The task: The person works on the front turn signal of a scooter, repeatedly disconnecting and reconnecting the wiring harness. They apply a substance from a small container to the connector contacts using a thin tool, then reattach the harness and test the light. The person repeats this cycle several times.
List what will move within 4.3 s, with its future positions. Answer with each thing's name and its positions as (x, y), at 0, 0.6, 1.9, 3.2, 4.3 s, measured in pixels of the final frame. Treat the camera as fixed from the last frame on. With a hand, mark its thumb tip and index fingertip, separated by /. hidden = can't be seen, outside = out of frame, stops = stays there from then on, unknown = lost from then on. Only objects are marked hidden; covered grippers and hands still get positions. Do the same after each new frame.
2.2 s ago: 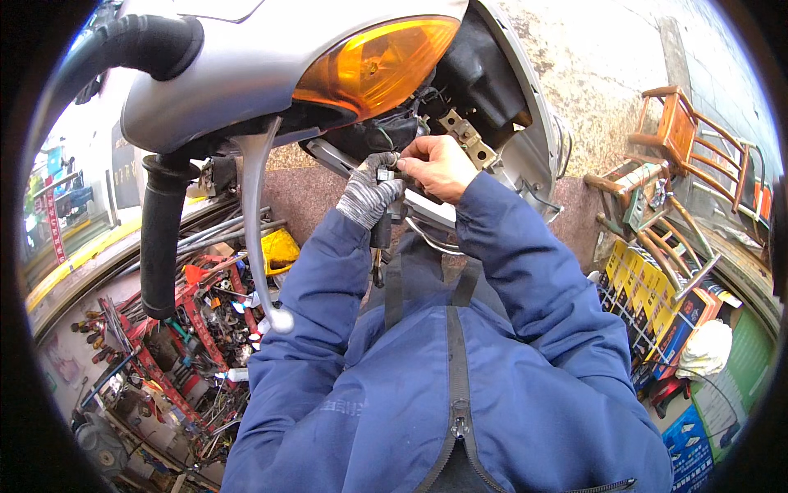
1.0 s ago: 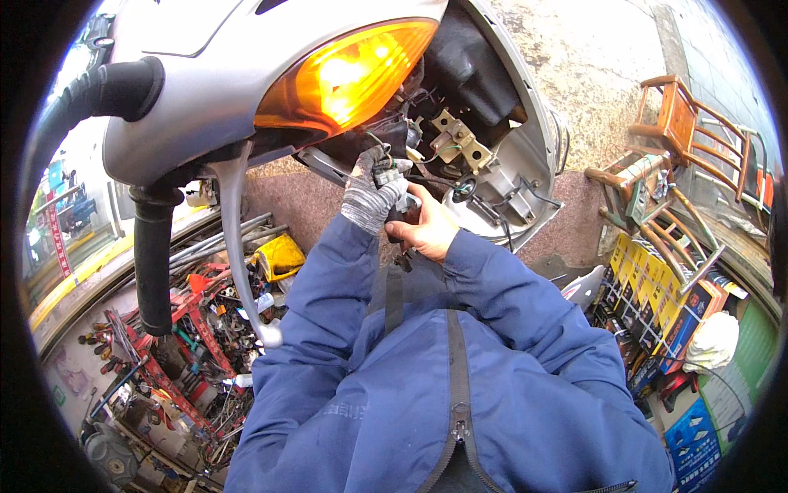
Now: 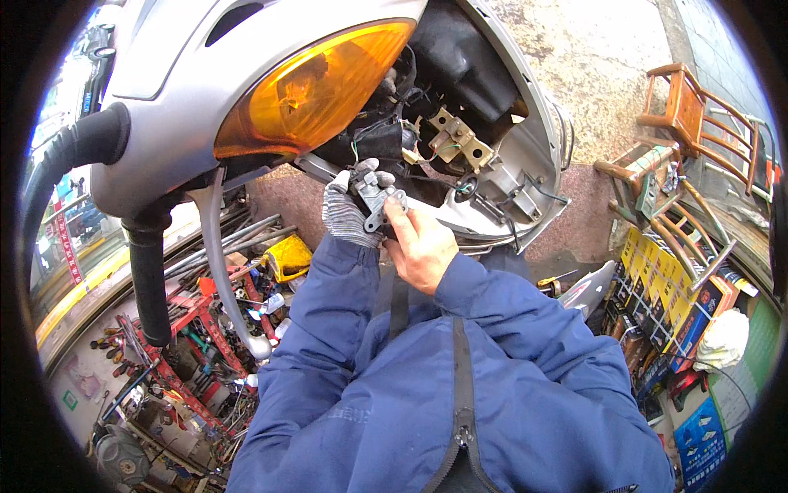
ignition switch assembly with keys: (376, 201) (371, 199) (398, 193) (386, 196) (381, 207)
wiring harness connector with green wire: (356, 153) (356, 153) (356, 153) (367, 167) (383, 174)
left hand: (344, 172)/(372, 165) (340, 174)/(379, 169) (378, 183)/(390, 166) (391, 197)/(389, 181) (379, 199)/(394, 181)
right hand: (398, 246)/(391, 202) (394, 243)/(369, 216) (406, 220)/(395, 165) (402, 166)/(397, 162) (403, 176)/(395, 169)

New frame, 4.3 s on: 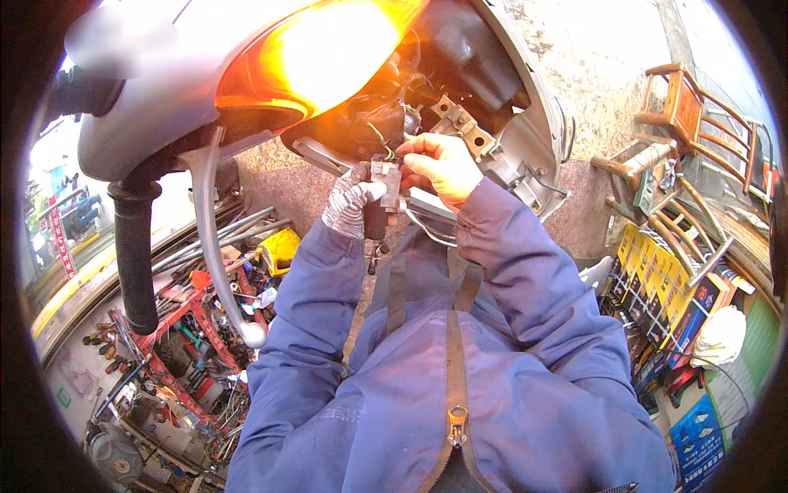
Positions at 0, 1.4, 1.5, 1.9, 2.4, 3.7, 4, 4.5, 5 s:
ignition switch assembly with keys: (382, 192) (384, 194) (384, 194) (385, 194) (386, 191) (413, 182) (413, 181) (406, 179) (406, 182)
wiring harness connector with green wire: (389, 150) (385, 129) (385, 129) (385, 129) (385, 129) (385, 129) (385, 129) (388, 135) (393, 136)
left hand: (380, 183)/(395, 167) (363, 148)/(403, 177) (363, 149)/(404, 177) (361, 150)/(402, 177) (351, 143)/(395, 163) (415, 155)/(416, 151) (412, 155)/(401, 149) stops
right hand: (405, 161)/(397, 154) (417, 177)/(412, 174) (417, 178)/(411, 174) (418, 179)/(413, 174) (421, 222)/(424, 215) (425, 233)/(426, 220) (435, 178)/(437, 173) (406, 150)/(399, 140) (404, 148)/(407, 144)

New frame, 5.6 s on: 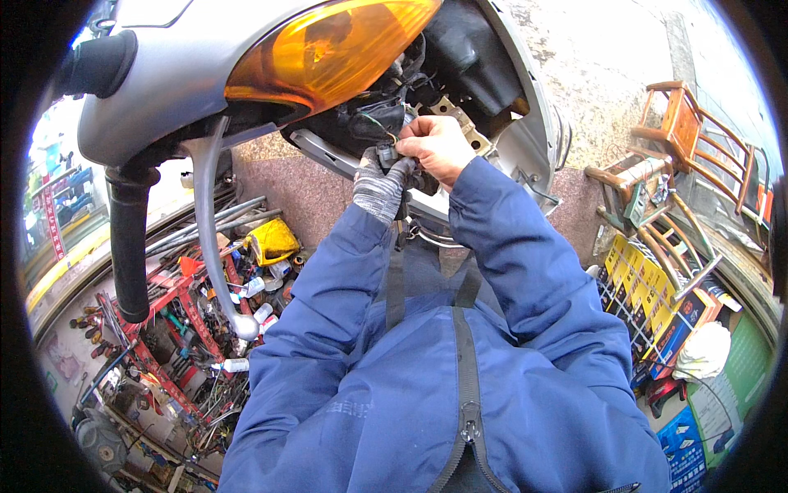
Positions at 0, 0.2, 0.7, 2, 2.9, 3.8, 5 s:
ignition switch assembly with keys: (401, 182) (401, 183) (398, 183) (395, 189) (386, 191) (386, 193) (388, 208)
left hand: (411, 160)/(395, 152) (410, 158)/(394, 150) (407, 162)/(396, 151) (406, 164)/(401, 159) (396, 168)/(393, 161) (394, 173)/(392, 172) (398, 186)/(398, 183)
right hand: (400, 149)/(401, 147) (399, 149)/(403, 148) (402, 142)/(407, 142) (398, 142)/(395, 138) (399, 143)/(410, 136) (411, 129)/(412, 126) (454, 187)/(450, 187)

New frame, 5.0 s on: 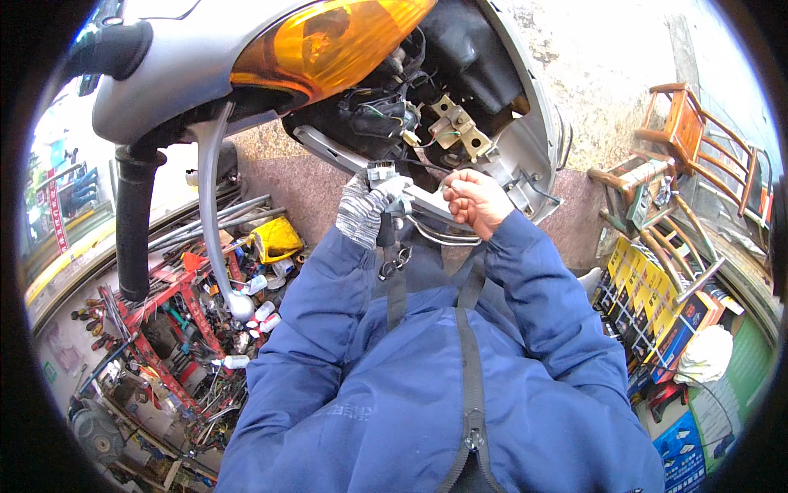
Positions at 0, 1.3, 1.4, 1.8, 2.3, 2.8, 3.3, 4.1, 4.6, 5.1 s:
ignition switch assembly with keys: (388, 202) (399, 333) (388, 342) (367, 387) (373, 402) (342, 401) (316, 397) (304, 333) (296, 330) (296, 329)
left hand: (398, 180)/(398, 178) (398, 322)/(392, 311) (389, 335)/(384, 323) (357, 378)/(356, 375) (363, 397)/(362, 393) (332, 397)/(332, 393) (306, 391)/(308, 389) (300, 329)/(300, 326) (293, 328)/(293, 324) (293, 328)/(294, 323)
right hand: (453, 183)/(450, 183) (514, 259)/(514, 259) (501, 272)/(502, 272) (439, 308)/(442, 306) (411, 301)/(414, 298) (377, 313)/(380, 309) (325, 325)/(332, 318) (284, 284)/(277, 272) (285, 274)/(272, 263) (288, 273)/(274, 264)

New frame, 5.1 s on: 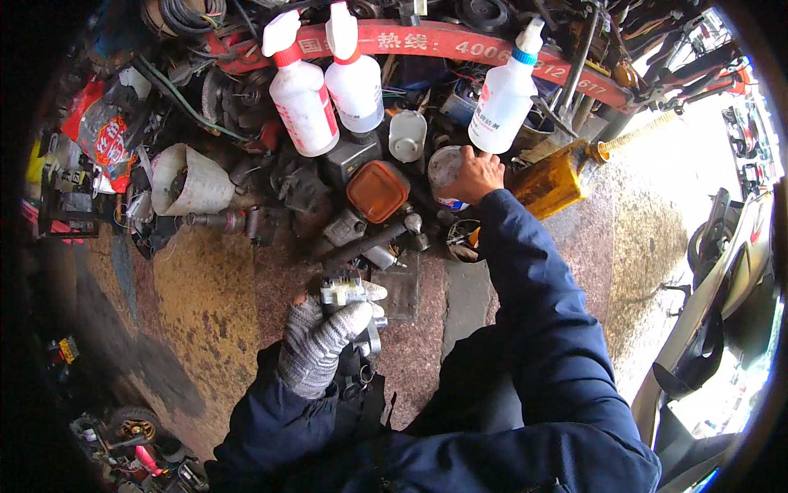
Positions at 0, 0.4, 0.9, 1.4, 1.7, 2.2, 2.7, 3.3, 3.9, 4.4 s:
ignition switch assembly with keys: (355, 317) (385, 304) (471, 296) (472, 319) (459, 309) (466, 285) (427, 281) (427, 286) stops
small grease tub: (449, 185) (451, 190) (521, 282) (506, 303) stops
round white tub lid: (449, 169) (455, 176) (541, 278) (528, 301) (560, 300) (552, 308) stops
left hand: (364, 308)/(371, 291) (396, 284)/(401, 275) (486, 281)/(483, 276) (480, 296)/(477, 300) (464, 278)/(463, 280) (482, 261)/(478, 260) (444, 255)/(441, 258) (444, 263)/(443, 260) (449, 263)/(448, 269) (451, 265)/(450, 269)
right hand: (446, 192)/(470, 153) (450, 205)/(473, 161) (523, 301)/(551, 266) (509, 321)/(535, 288) (543, 317)/(558, 296) (541, 311)/(551, 303) (520, 299)/(523, 296) (510, 291)/(509, 291) (511, 292)/(511, 295) (511, 293)/(512, 297)

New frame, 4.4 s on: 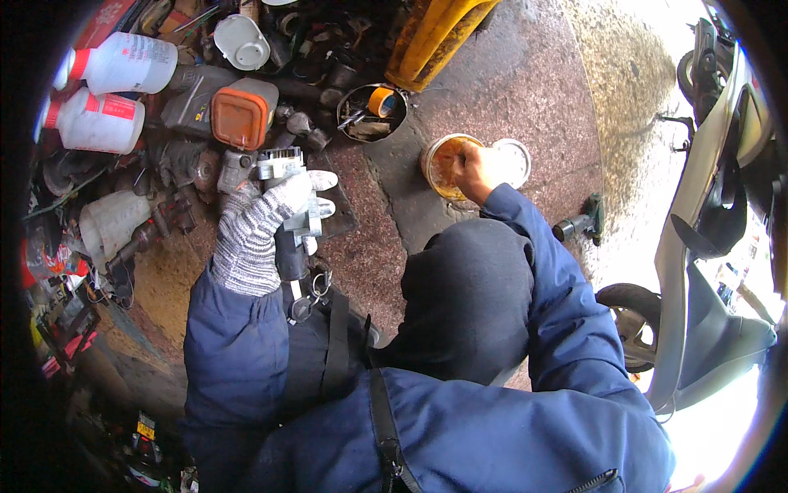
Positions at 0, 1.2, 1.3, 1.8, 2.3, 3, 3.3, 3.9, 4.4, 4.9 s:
ignition switch assembly with keys: (292, 213) (299, 217) (297, 217) (300, 215) (301, 216) (304, 214) (304, 214) (315, 210) (339, 199) (338, 189)
thin red applicator brush: (457, 157) (445, 159) (444, 159) (458, 157) (443, 160) (441, 161) (449, 159) (475, 150) (406, 131) (377, 134)
left hand: (298, 174)/(316, 173) (309, 185)/(322, 180) (307, 183)/(319, 178) (307, 180)/(319, 172) (310, 185)/(323, 176) (309, 177)/(324, 172) (313, 179)/(328, 177) (326, 175)/(339, 169) (362, 173)/(367, 164) (359, 160)/(370, 157)
right hand: (459, 156)/(464, 160) (451, 156)/(453, 158) (451, 158)/(451, 161) (462, 161)/(464, 163) (454, 159)/(452, 160) (453, 160)/(452, 158) (454, 162)/(453, 161) (498, 154)/(496, 156) (478, 145)/(478, 141) (450, 143)/(442, 130)

